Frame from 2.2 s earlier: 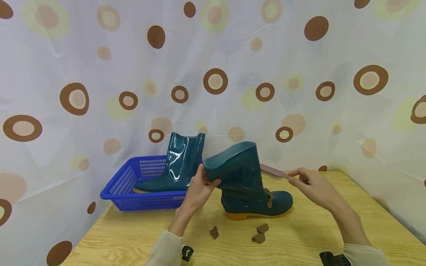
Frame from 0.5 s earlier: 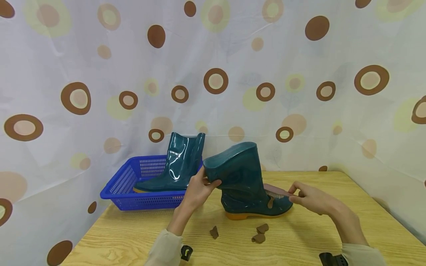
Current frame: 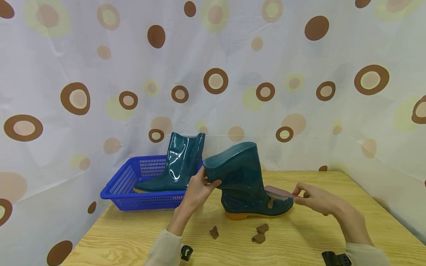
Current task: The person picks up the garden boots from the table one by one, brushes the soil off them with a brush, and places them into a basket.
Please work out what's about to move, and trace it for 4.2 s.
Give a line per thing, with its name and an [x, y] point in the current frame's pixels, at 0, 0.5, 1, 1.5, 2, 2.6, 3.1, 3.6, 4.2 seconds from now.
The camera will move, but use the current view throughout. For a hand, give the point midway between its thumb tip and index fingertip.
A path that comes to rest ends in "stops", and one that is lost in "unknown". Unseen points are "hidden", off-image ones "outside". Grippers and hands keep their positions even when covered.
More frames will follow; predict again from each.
right hand: [294, 197] [296, 195] [291, 192] [295, 194] [299, 194] [291, 192] [298, 193] [302, 192] [296, 192]

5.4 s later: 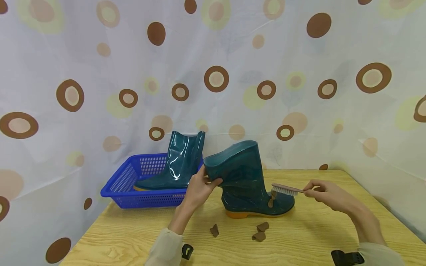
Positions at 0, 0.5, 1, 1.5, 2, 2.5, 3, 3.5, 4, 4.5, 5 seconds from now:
teal rubber boot: [246, 183] [246, 184] [246, 183] [245, 184] [246, 184] [246, 184] [246, 184] [245, 184] [238, 182] [230, 182] [222, 180]
pink brush: [297, 190] [292, 192] [294, 193] [295, 201] [292, 199] [293, 207] [292, 200] [294, 206] [291, 196] [284, 189] [283, 188]
left hand: [223, 171] [223, 171] [223, 170] [223, 171] [224, 171] [224, 171] [224, 170] [223, 170] [222, 167] [215, 164] [211, 159]
right hand: [304, 190] [297, 192] [301, 193] [304, 200] [301, 198] [301, 204] [300, 199] [301, 202] [296, 193] [292, 188] [291, 188]

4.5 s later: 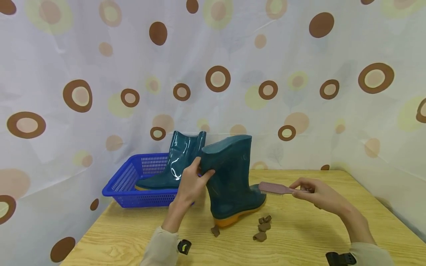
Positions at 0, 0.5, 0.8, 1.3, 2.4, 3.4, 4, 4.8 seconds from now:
teal rubber boot: [231, 183] [223, 181] [219, 179] [226, 182] [241, 192] stops
left hand: [216, 164] [212, 159] [209, 156] [222, 160] [245, 181] [241, 178] [238, 156] [243, 153]

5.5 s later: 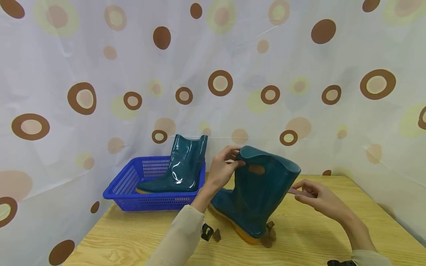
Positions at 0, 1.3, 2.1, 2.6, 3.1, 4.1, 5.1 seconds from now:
teal rubber boot: [254, 197] [236, 191] [232, 192] stops
pink brush: [293, 191] [290, 183] [288, 180] [287, 180] [286, 179] [275, 173] [262, 177]
left hand: [248, 154] [227, 155] [221, 158] [220, 159] [219, 160] [221, 162] [221, 163]
right hand: [295, 190] [299, 185] [297, 183] [296, 183] [296, 183] [285, 177] [274, 179]

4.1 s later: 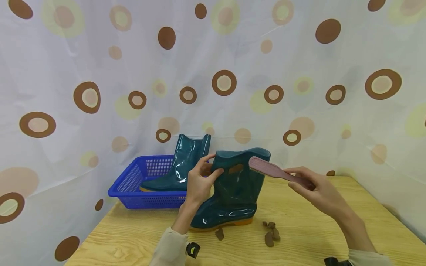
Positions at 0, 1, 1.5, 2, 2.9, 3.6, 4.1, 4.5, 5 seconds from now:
pink brush: [279, 173] [266, 177] [266, 179] [267, 180] [264, 176] [266, 182] [266, 176] [266, 185] [269, 190]
right hand: [289, 177] [278, 178] [277, 179] [278, 181] [275, 179] [277, 182] [277, 179] [275, 185] [277, 189]

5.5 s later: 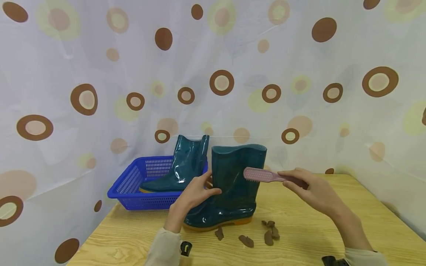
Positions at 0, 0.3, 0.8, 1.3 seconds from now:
teal rubber boot: [232, 190] [233, 190] [233, 181] [231, 173]
pink brush: [274, 177] [278, 171] [284, 165] [287, 162]
left hand: [226, 179] [226, 180] [225, 171] [223, 163]
right hand: [283, 177] [288, 172] [295, 168] [298, 166]

